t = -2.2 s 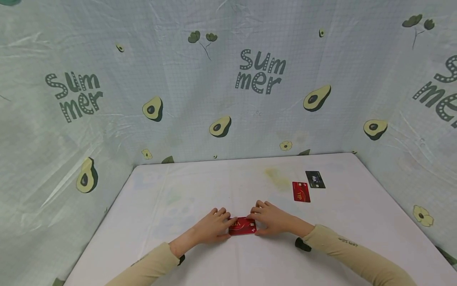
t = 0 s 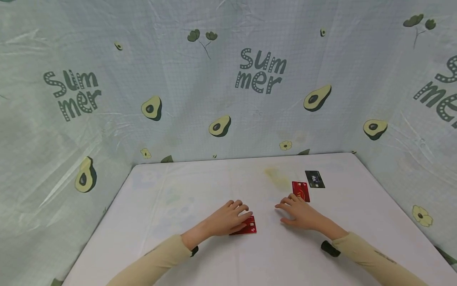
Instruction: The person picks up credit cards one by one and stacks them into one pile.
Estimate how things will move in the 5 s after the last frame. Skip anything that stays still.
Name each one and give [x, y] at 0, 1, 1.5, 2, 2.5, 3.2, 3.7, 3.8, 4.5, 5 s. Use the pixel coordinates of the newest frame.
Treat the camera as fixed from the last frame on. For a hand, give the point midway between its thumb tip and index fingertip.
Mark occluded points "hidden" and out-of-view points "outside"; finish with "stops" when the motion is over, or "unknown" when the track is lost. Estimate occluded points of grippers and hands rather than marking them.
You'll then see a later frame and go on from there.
left hand: [246, 220] [286, 205] [296, 200] [298, 200] [296, 206] [289, 203] [285, 199] stops
right hand: [275, 215] [294, 200] [298, 192] [300, 188] [300, 190] [300, 195] [297, 200] [296, 198] stops

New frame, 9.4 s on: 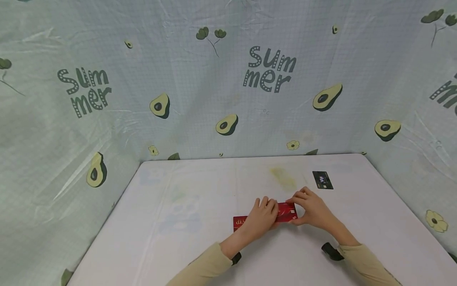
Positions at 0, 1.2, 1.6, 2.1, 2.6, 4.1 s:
red VIP card: [284, 212] [268, 217] [265, 217] [261, 217] [255, 215] [249, 222]
left hand: [275, 213] [258, 217] [255, 218] [251, 218] [244, 216] [239, 225]
right hand: [285, 213] [269, 217] [267, 217] [265, 216] [261, 215] [255, 222]

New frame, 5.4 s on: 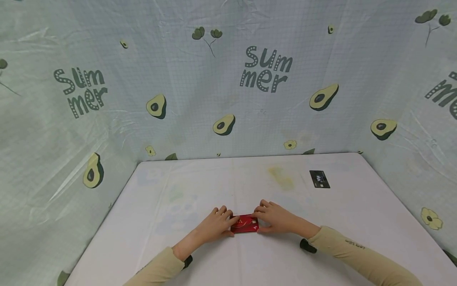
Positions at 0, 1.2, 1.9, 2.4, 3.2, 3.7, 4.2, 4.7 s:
left hand: [234, 227] [233, 228] [233, 229] [232, 228] [234, 226] [238, 223] [247, 218] [261, 213]
right hand: [251, 225] [252, 227] [252, 226] [252, 226] [261, 225] [271, 218] [282, 208] [295, 200]

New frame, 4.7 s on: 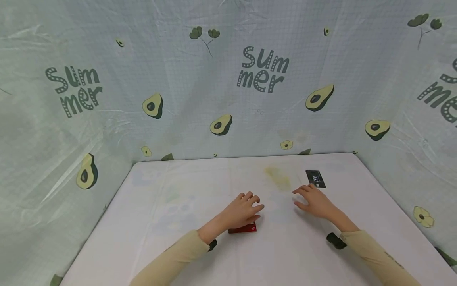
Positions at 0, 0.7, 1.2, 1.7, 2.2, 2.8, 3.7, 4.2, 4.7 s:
black VIP card: [316, 179] [316, 179] [316, 179] [313, 176] [314, 176] [311, 177] [301, 192] [301, 195] [301, 196]
left hand: [258, 212] [278, 203] [284, 194] [293, 189] [290, 190] [289, 192] [291, 195] [291, 198] [293, 200]
right hand: [291, 199] [304, 190] [304, 188] [304, 187] [305, 187] [307, 186] [304, 195] stops

